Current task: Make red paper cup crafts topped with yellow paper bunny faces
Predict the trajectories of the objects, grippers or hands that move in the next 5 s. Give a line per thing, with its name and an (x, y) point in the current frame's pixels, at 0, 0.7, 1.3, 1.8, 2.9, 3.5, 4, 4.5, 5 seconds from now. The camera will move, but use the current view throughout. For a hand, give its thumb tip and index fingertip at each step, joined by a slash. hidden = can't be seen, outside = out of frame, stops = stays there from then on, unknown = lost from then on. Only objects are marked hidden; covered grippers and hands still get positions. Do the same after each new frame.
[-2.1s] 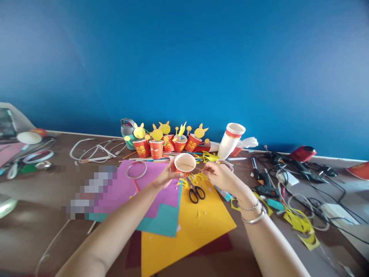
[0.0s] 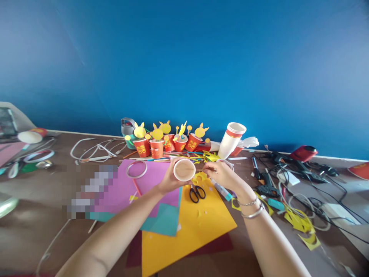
red paper cup: (184, 171) (184, 171) (184, 169) (185, 169) (174, 160) (179, 161) (176, 159) (186, 166) (188, 169)
black-handled scissors: (194, 189) (194, 189) (194, 189) (194, 189) (194, 189) (193, 190) (196, 184) (204, 179) (202, 181)
left hand: (192, 183)/(185, 160) (193, 184)/(184, 161) (192, 183)/(185, 160) (192, 183)/(187, 160) (185, 166)/(179, 156) (186, 169)/(179, 152) (181, 164)/(176, 152) (190, 176)/(184, 159) (192, 180)/(188, 162)
right hand: (205, 170)/(203, 173) (203, 171)/(201, 175) (204, 170)/(200, 174) (204, 170)/(202, 174) (206, 169)/(206, 169) (197, 186)/(191, 181) (203, 179)/(198, 168) (202, 169)/(193, 161) (201, 172)/(192, 166)

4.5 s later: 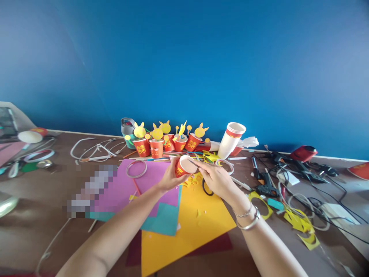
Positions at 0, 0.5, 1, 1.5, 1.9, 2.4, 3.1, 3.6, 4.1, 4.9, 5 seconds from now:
red paper cup: (186, 165) (188, 169) (188, 168) (190, 169) (191, 172) (181, 161) (174, 159) (176, 159) stops
black-handled scissors: (204, 178) (202, 181) (200, 182) (200, 185) (201, 185) (212, 179) (199, 194) stops
thin wooden stick: hidden hidden hidden hidden hidden hidden (215, 169) (209, 177) (209, 185) (203, 182) (202, 182)
left hand: (190, 176)/(184, 159) (192, 180)/(188, 162) (192, 179)/(187, 160) (194, 181)/(190, 159) (195, 182)/(193, 162) (187, 167)/(180, 155) (175, 157)/(174, 151) (179, 160)/(177, 153) (181, 163)/(176, 151) (182, 168)/(178, 154) (181, 167)/(178, 153)
right hand: (202, 169)/(193, 161) (201, 171)/(192, 165) (200, 172)/(191, 166) (200, 174)/(193, 169) (198, 172)/(193, 168) (211, 170)/(204, 166) (221, 175)/(217, 178) (215, 177)/(212, 184) (207, 182)/(204, 190) (202, 177)/(196, 181) (200, 177)/(195, 182)

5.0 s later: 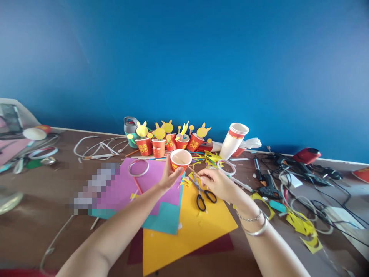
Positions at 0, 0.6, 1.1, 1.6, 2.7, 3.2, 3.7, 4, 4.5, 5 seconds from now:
red paper cup: (180, 161) (180, 161) (180, 161) (190, 169) (190, 175) (204, 200) (205, 198) (202, 178) (188, 169) (174, 163)
thin wooden stick: (204, 182) (202, 181) (199, 179) (199, 175) (207, 185) (204, 198) (207, 196) (202, 171) (195, 168) (242, 150)
left hand: (182, 167)/(179, 153) (183, 167)/(178, 153) (183, 167)/(177, 152) (194, 180)/(191, 160) (186, 178)/(188, 158) (198, 227)/(214, 181) (188, 196)/(203, 160) (184, 178)/(185, 154) (199, 185)/(189, 154) (185, 166)/(179, 155)
right hand: (202, 177)/(197, 182) (200, 177)/(195, 183) (197, 178)/(195, 184) (198, 175)/(193, 177) (202, 171)/(208, 190) (200, 165)/(199, 173) (205, 161)/(204, 169) (218, 155)/(217, 162) (205, 160)/(206, 166) (248, 144)/(244, 152)

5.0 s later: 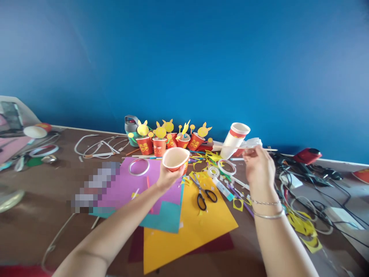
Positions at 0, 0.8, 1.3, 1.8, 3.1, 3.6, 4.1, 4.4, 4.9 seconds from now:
red paper cup: (175, 162) (184, 168) (183, 170) (185, 171) (193, 178) (187, 169) (184, 162) (185, 163) (190, 168)
thin wooden stick: (243, 149) (246, 153) (247, 152) (221, 159) (214, 163) (232, 156) (216, 176) (202, 173) (199, 172)
left hand: (186, 165)/(180, 154) (193, 175)/(182, 156) (193, 179)/(182, 157) (194, 180)/(183, 157) (194, 190)/(190, 165) (193, 179)/(182, 156) (190, 167)/(179, 154) (190, 167)/(181, 154) (193, 175)/(186, 159)
right hand: (250, 143)/(246, 152) (252, 149)/(245, 154) (261, 146)/(254, 151) (225, 155)/(222, 158) (215, 155)/(214, 165) (240, 149)/(235, 155) (211, 171)/(208, 174) (204, 175)/(200, 179) (200, 179)/(196, 181)

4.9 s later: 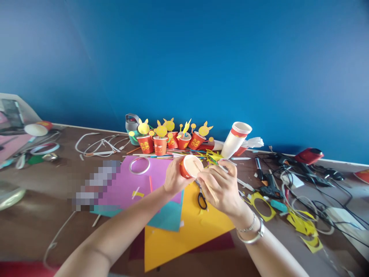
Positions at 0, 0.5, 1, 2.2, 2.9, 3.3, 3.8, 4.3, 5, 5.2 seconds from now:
red paper cup: (191, 167) (195, 170) (188, 162) (173, 156) stops
black-handled scissors: (202, 195) (202, 195) (202, 195) (198, 184) (191, 185) (191, 185) (191, 185) (191, 185) (189, 175) (190, 186)
thin wooden stick: (200, 171) (203, 174) (281, 193) (251, 184) stops
left hand: (194, 174)/(187, 158) (198, 179)/(193, 161) (193, 171)/(184, 155) (167, 149)/(176, 152) (172, 152)/(178, 156) stops
right hand: (201, 178)/(197, 180) (208, 178)/(208, 184) (267, 167)/(259, 177) (200, 179)/(196, 169) (191, 178)/(193, 173) (192, 178)/(193, 172) (192, 178)/(193, 172) (192, 178)/(192, 173) (193, 179)/(192, 174) (188, 176)/(187, 180)

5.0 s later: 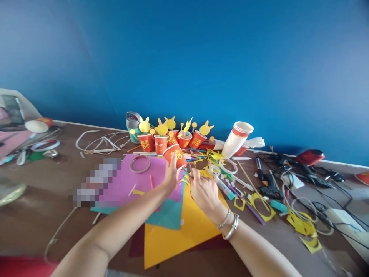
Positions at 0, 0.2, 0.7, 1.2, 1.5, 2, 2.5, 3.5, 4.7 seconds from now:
red paper cup: (176, 157) (174, 156) (179, 159) (172, 155) (183, 158) (192, 166) (193, 167) (193, 168) (195, 170)
black-handled scissors: (190, 174) (190, 185) (191, 180) (194, 189) (201, 187) stops
thin wooden stick: (252, 184) (252, 184) (252, 184) (252, 184) (252, 184) (242, 165) (249, 159) (216, 168) (216, 169)
left hand: (179, 153)/(177, 151) (178, 153)/(175, 151) (178, 154)/(180, 153) (176, 154)/(173, 151) (192, 164)/(182, 150) (197, 174)/(188, 157) (197, 174)/(189, 157) (198, 175)/(190, 159) (198, 177)/(191, 160)
right hand: (193, 178)/(192, 173) (188, 175)/(188, 179) (192, 176)/(192, 172) (192, 179)/(192, 175) (218, 168)/(219, 171) (236, 166)/(243, 167) (246, 157)/(245, 156) (211, 169)/(208, 170) (208, 171)/(203, 169)

